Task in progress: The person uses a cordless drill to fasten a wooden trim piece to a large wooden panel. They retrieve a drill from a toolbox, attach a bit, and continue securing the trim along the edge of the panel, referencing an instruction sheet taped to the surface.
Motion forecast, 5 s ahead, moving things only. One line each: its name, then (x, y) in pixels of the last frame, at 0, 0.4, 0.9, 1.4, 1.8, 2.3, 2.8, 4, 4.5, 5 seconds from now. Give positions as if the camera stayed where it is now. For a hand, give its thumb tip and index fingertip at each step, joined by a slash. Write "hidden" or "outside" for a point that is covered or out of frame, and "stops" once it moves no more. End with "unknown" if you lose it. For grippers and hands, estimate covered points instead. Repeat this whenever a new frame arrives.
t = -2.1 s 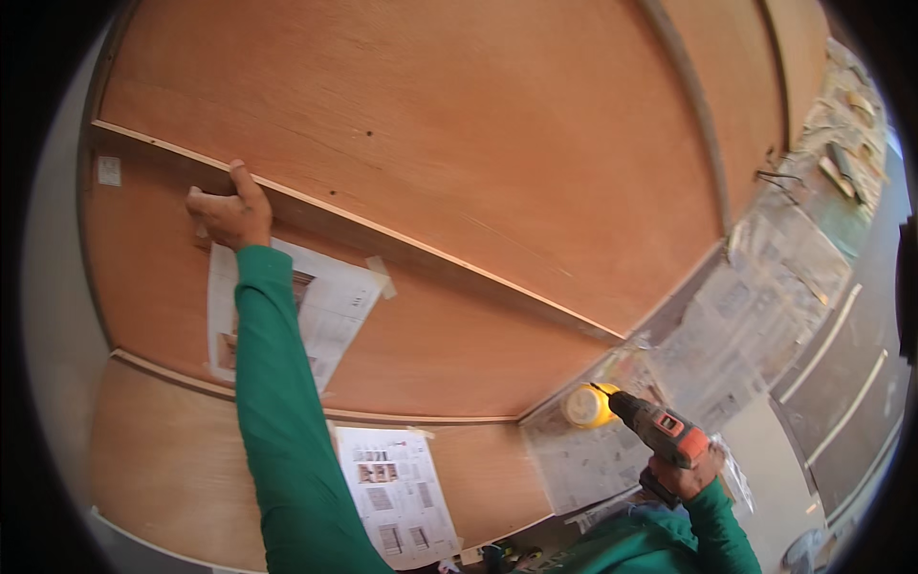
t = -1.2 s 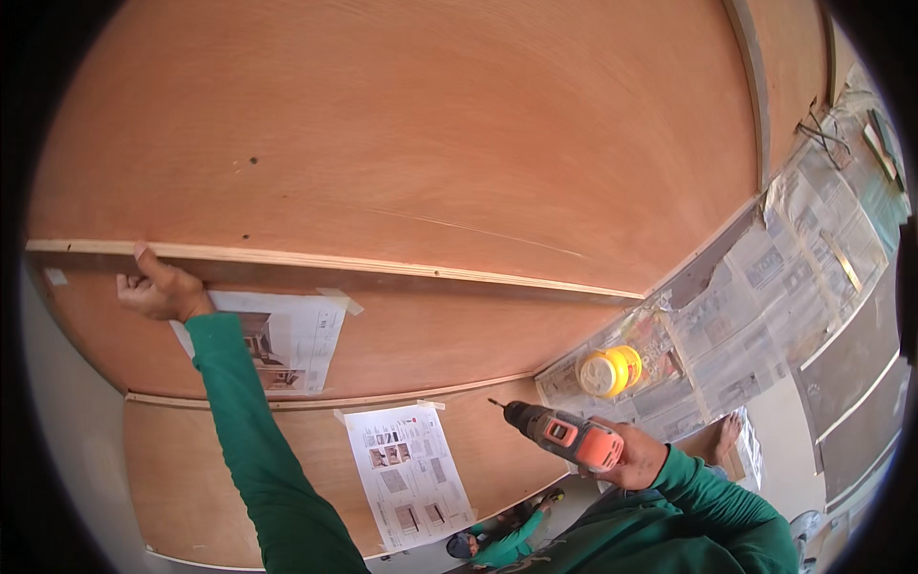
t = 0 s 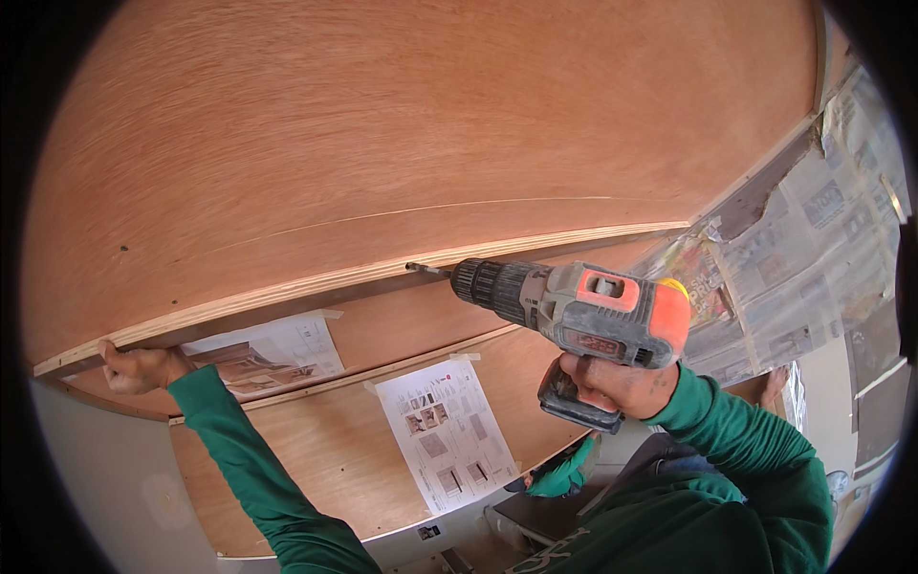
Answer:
orange and grey cordless drill: (585, 313) (587, 304) (603, 277) (581, 345) (574, 346) (581, 214) (585, 311) (578, 260) (688, 335) (591, 364)
right hand: (570, 371)/(562, 346) (586, 350)/(571, 323) (615, 329)/(587, 316) (588, 348)/(572, 303) (595, 356)/(566, 308) (617, 263)/(604, 263) (597, 303)/(575, 276) (588, 314)/(544, 279) (683, 381)/(676, 350) (583, 408)/(570, 400)

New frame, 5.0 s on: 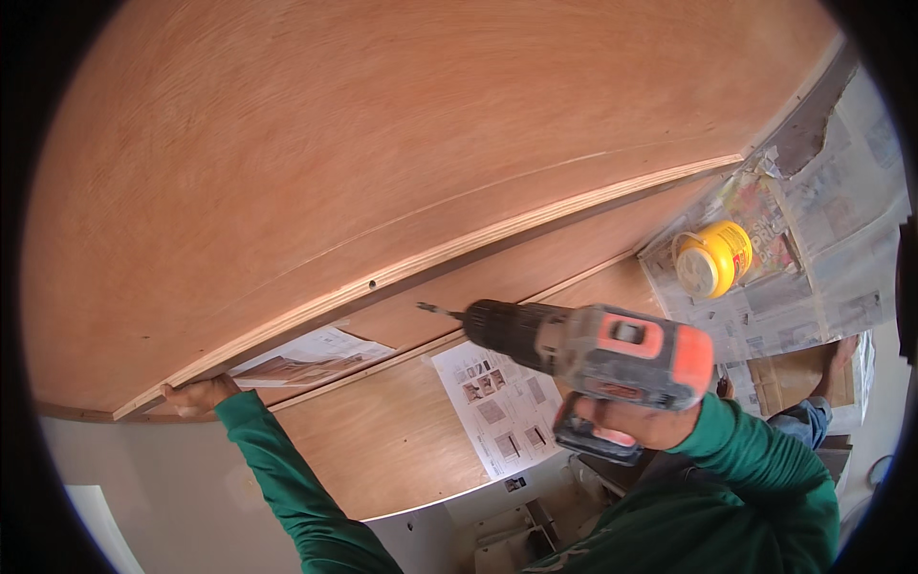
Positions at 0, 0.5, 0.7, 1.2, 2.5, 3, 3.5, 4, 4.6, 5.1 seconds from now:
orange and grey cordless drill: (605, 356) (557, 342) (561, 334) (570, 286) (478, 162) (472, 169) (499, 192) (512, 340) (493, 289) (472, 195)
right hand: (595, 405)/(575, 400) (537, 403)/(521, 362) (553, 394)/(534, 383) (572, 356)/(541, 340) (540, 237)/(479, 207) (518, 223)/(477, 199) (541, 244)/(488, 212) (543, 313)/(514, 277) (543, 327)/(503, 287) (533, 305)/(497, 264)

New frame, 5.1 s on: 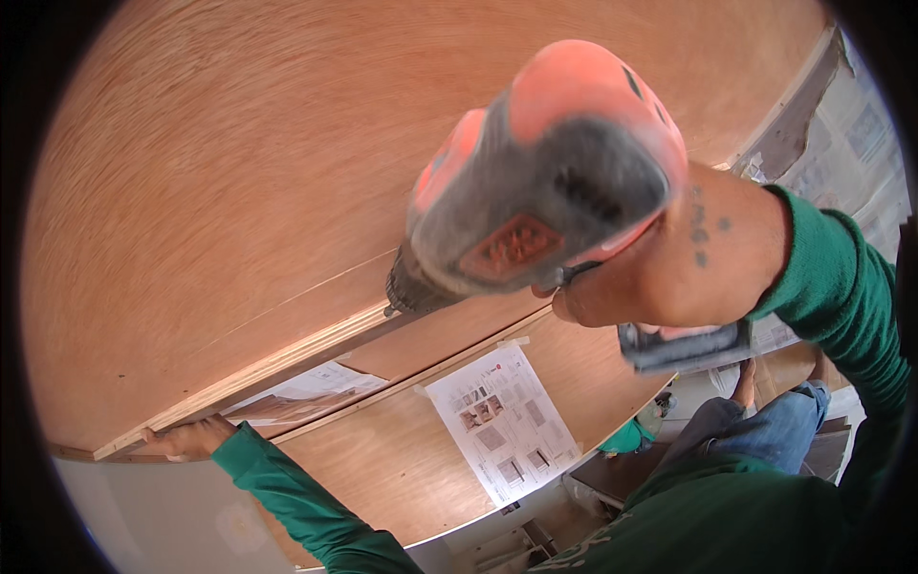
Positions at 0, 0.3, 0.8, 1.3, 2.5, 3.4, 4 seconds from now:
orange and grey cordless drill: (531, 201) (575, 343) (684, 290) (687, 324) (669, 343) (643, 336) (640, 345)
right hand: (602, 319)/(558, 277) (599, 325)/(565, 292) (685, 355)/(659, 338) (691, 381)/(667, 369) (659, 400)/(629, 383) (638, 394)/(610, 373) (643, 361)/(611, 301)

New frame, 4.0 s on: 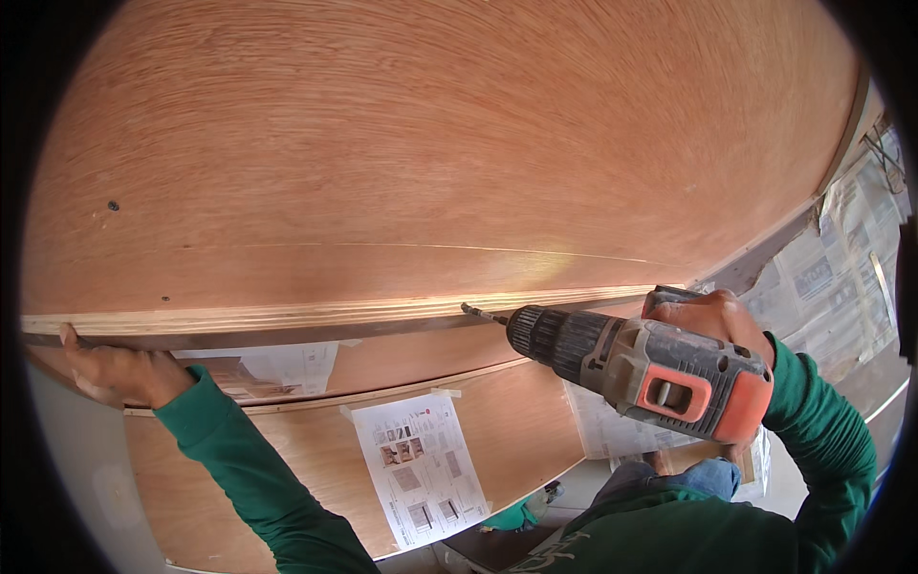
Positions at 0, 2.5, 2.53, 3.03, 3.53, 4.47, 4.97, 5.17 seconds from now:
orange and grey cordless drill: (660, 373) outside outside outside outside hidden hidden hidden
left hand: (69, 332)/(80, 313) outside/(819, 520) outside/(819, 520) (796, 385)/(808, 335) (781, 381)/(797, 325) (763, 390)/(770, 342) (797, 482)/(790, 475) (796, 511)/(790, 507)
right hand: (663, 383)/(640, 343) outside outside outside outside unknown

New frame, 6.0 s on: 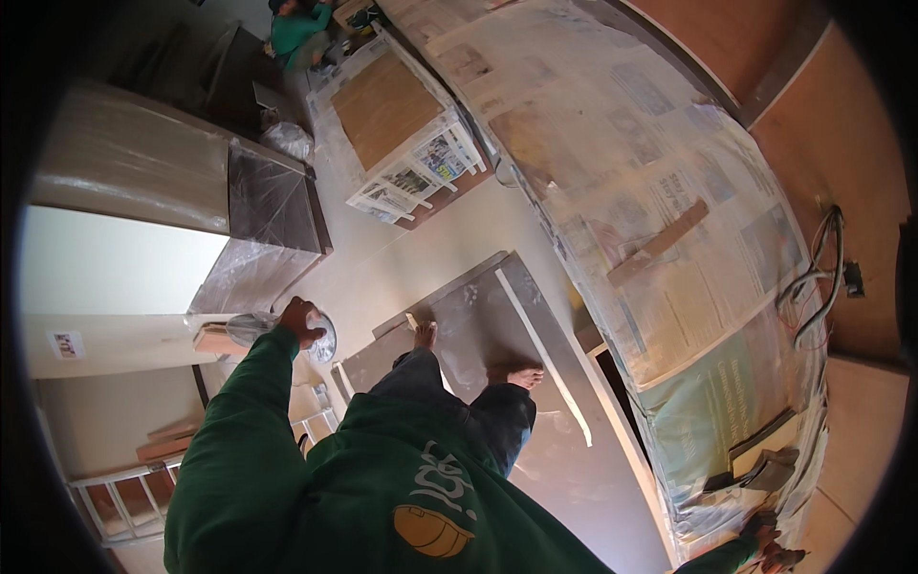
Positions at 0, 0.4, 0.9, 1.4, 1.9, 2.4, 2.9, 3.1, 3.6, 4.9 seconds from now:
orange and grey cordless drill: (775, 552) (756, 533) (772, 551) stops
black and yellow Lotus tool case: hidden hidden hidden (544, 167) (544, 167) (544, 167) (544, 167) (544, 167) (551, 161) (480, 159)
left hand: (320, 335)/(311, 318) (346, 329)/(339, 319) (371, 324)/(370, 314) (381, 341)/(379, 339) (402, 361)/(403, 356) (401, 368)/(398, 364) (377, 368)/(377, 362) (371, 346)/(372, 338) (487, 260)/(484, 251) (470, 239)/(491, 250)
right hand: (796, 506)/(795, 515) (715, 528)/(725, 539) (482, 373)/(491, 366) (448, 335)/(455, 337) (452, 361)/(456, 356) (437, 371)/(444, 374) (424, 380)/(427, 386) (449, 333)/(452, 336) (573, 198)/(590, 182) (526, 222)/(539, 218)

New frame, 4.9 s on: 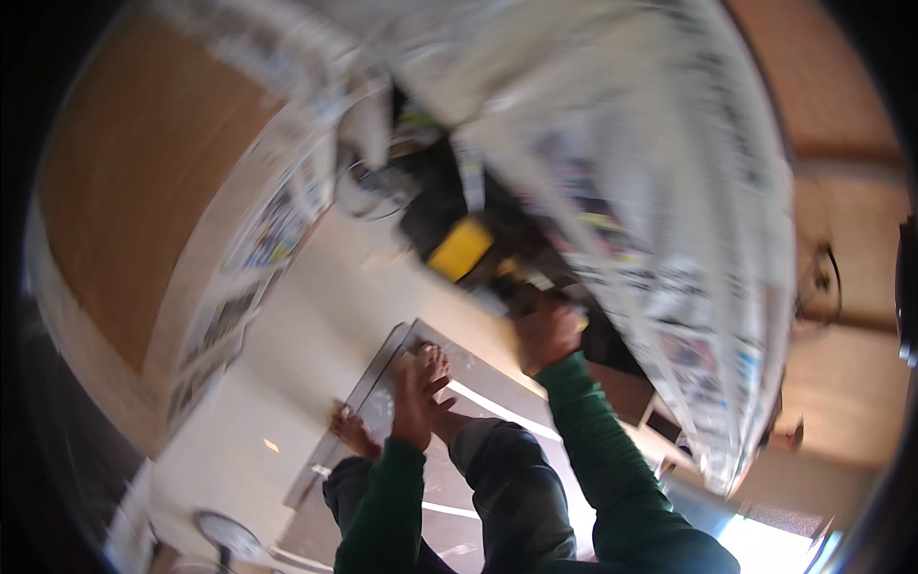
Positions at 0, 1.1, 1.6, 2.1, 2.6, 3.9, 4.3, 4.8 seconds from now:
black and yellow Lotus tool case: (480, 251) hidden hidden (842, 427) (863, 439) (822, 442) (835, 449) (830, 445)

